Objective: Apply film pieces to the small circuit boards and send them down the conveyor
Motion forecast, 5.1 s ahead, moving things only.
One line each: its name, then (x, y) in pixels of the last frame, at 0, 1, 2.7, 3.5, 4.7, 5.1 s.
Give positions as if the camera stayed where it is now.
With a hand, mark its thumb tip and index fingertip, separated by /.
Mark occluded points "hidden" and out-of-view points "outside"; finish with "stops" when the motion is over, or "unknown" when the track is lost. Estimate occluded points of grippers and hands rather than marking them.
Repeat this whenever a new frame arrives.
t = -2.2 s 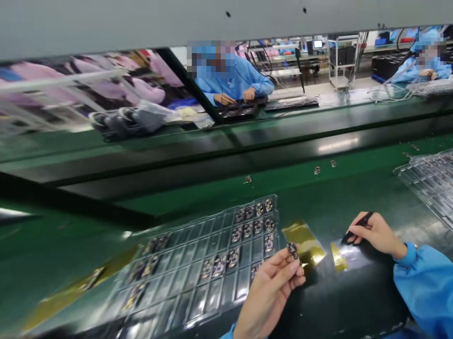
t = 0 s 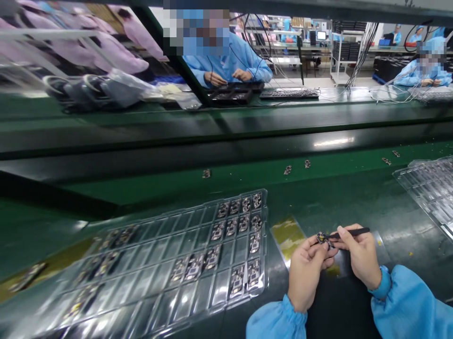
black tweezers: (350, 234) (348, 237) (358, 222) (349, 239) (353, 230) (345, 236)
small circuit board: (324, 240) (325, 239) (182, 176) stops
small circuit board: (287, 170) (287, 170) (226, 150) (346, 303) (320, 245) (318, 244)
left hand: (331, 243)/(327, 238) (323, 239)/(324, 240) (238, 151)/(235, 150) (335, 303)/(340, 299) (326, 247)/(322, 242) (323, 244)/(322, 242)
right hand: (339, 229)/(340, 233) (336, 234)/(335, 238) (351, 223)/(347, 219) (339, 248)/(344, 245) (348, 224)/(348, 228) (337, 232)/(337, 235)

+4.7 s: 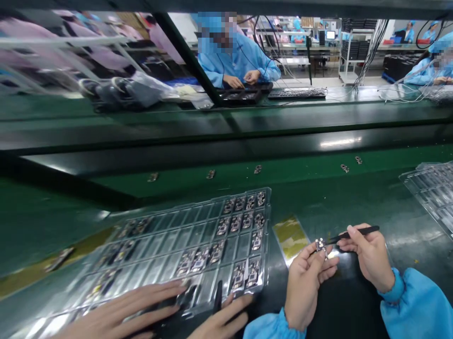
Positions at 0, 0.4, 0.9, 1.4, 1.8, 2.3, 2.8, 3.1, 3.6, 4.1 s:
black tweezers: (355, 234) (347, 239) (345, 241) (344, 247) (346, 236) (343, 240) (345, 235) (344, 237) (343, 239) (354, 234)
left hand: (327, 249)/(323, 243) (324, 246)/(323, 243) (325, 246)/(322, 244) (319, 246)/(319, 248) (315, 245)/(315, 242) (317, 248)/(317, 243) stops
right hand: (350, 227)/(350, 231) (338, 235)/(338, 237) (336, 235)/(336, 242) (331, 247)/(329, 248) (337, 235)/(334, 235) (332, 240)/(329, 239) (336, 233)/(335, 236) (334, 236)/(332, 236) (332, 238)/(331, 240) (344, 231)/(339, 235)

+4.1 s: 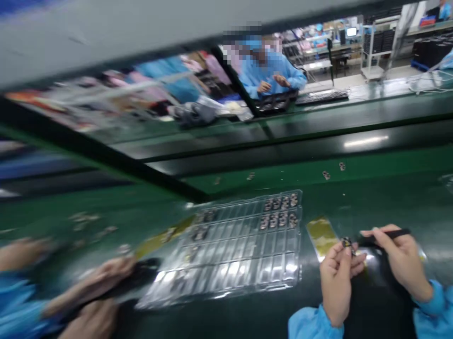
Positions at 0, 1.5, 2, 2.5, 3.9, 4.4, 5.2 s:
black tweezers: (386, 236) hidden hidden (391, 242) (371, 236) (370, 237) (372, 231)
small circuit board: (349, 245) hidden hidden (380, 244) (348, 241) stops
small circuit board: (326, 175) (326, 175) (307, 170) (243, 237) (248, 241) stops
left hand: (349, 245)/(348, 242) (260, 190)/(254, 193) (301, 164)/(300, 167) (244, 230)/(236, 235) (353, 244)/(347, 243) (355, 244)/(348, 245) (355, 244)/(349, 239)

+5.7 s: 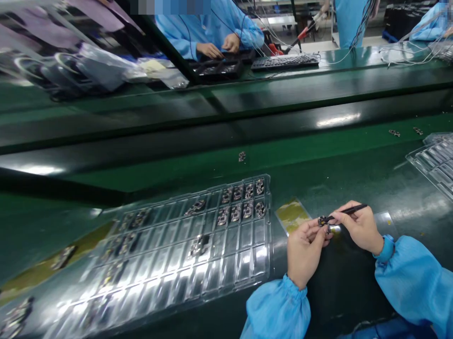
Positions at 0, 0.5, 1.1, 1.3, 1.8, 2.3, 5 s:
black tweezers: (347, 212) (348, 209) (345, 210) (347, 209) (346, 211) (347, 207) (359, 192)
small circuit board: (324, 222) (324, 221) (325, 221) (324, 221) (324, 221) (325, 222) (255, 144)
small circuit board: (195, 206) (195, 206) (195, 206) (195, 206) (195, 206) (195, 206) (164, 107)
left hand: (331, 226)/(326, 221) (329, 226)/(325, 219) (330, 226)/(327, 219) (330, 226)/(326, 219) (330, 226)/(326, 219) (331, 227)/(328, 219) (186, 123)/(173, 121)
right hand: (334, 213)/(335, 215) (338, 211)/(339, 211) (332, 211)/(336, 215) (337, 209)/(339, 212) (335, 213)/(336, 214) (337, 208)/(341, 209) (346, 191)/(343, 193)

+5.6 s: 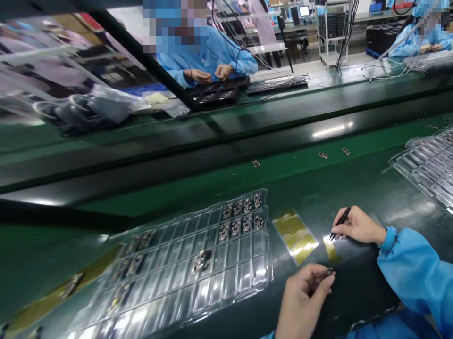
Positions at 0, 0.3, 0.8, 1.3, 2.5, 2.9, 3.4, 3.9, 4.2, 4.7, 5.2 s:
black tweezers: (340, 222) (339, 221) (339, 223) (360, 196) (337, 223) (337, 223) (337, 231) (348, 219) (342, 221) (347, 219) (353, 208)
small circuit board: (327, 273) (340, 267) (340, 267) (308, 240) (312, 231) (312, 232) (311, 233) (255, 199) (235, 167) (224, 171) (224, 171)
small circuit board: (323, 155) (323, 155) (323, 155) (323, 155) (323, 155) (323, 155) (323, 155) (323, 155) (323, 155) (260, 172) (281, 201)
left hand: (329, 279)/(331, 280) (329, 272)/(337, 273) (329, 270)/(335, 269) (317, 246)/(314, 246) (318, 232)/(315, 231) (316, 232)/(315, 233) (313, 233)/(314, 233) (264, 200)/(263, 204) (238, 163)/(239, 164) (256, 155)/(253, 156) (283, 204)/(283, 203)
right hand: (329, 232)/(335, 227) (329, 230)/(334, 227) (329, 231)/(335, 228) (348, 195)/(351, 198) (324, 221)/(326, 225) (325, 222)/(325, 226) (323, 231)/(321, 231) (338, 220)/(336, 214) (332, 221)/(329, 214) (336, 222)/(334, 213) (347, 212)/(345, 210)

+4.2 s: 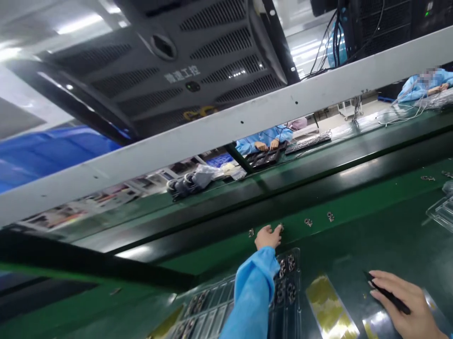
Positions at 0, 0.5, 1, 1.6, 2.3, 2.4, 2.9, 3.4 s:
black tweezers: (388, 295) (394, 291) (399, 278) (398, 312) (407, 270) (406, 263) (392, 286) (390, 288)
small circuit board: (280, 228) (274, 237) stops
small circuit board: (308, 222) (298, 227) (321, 267) outside (346, 326) (338, 315) (365, 295) (364, 293)
left hand: (281, 220)/(281, 220) (295, 211)/(292, 211) (322, 270)/(321, 267) outside unknown
right hand: (376, 294)/(370, 284) (381, 295)/(376, 282) (391, 283)/(388, 279) (390, 324)/(393, 324) (399, 264)/(403, 268) (402, 258)/(405, 261) (380, 279)/(383, 283) (379, 282)/(381, 287)

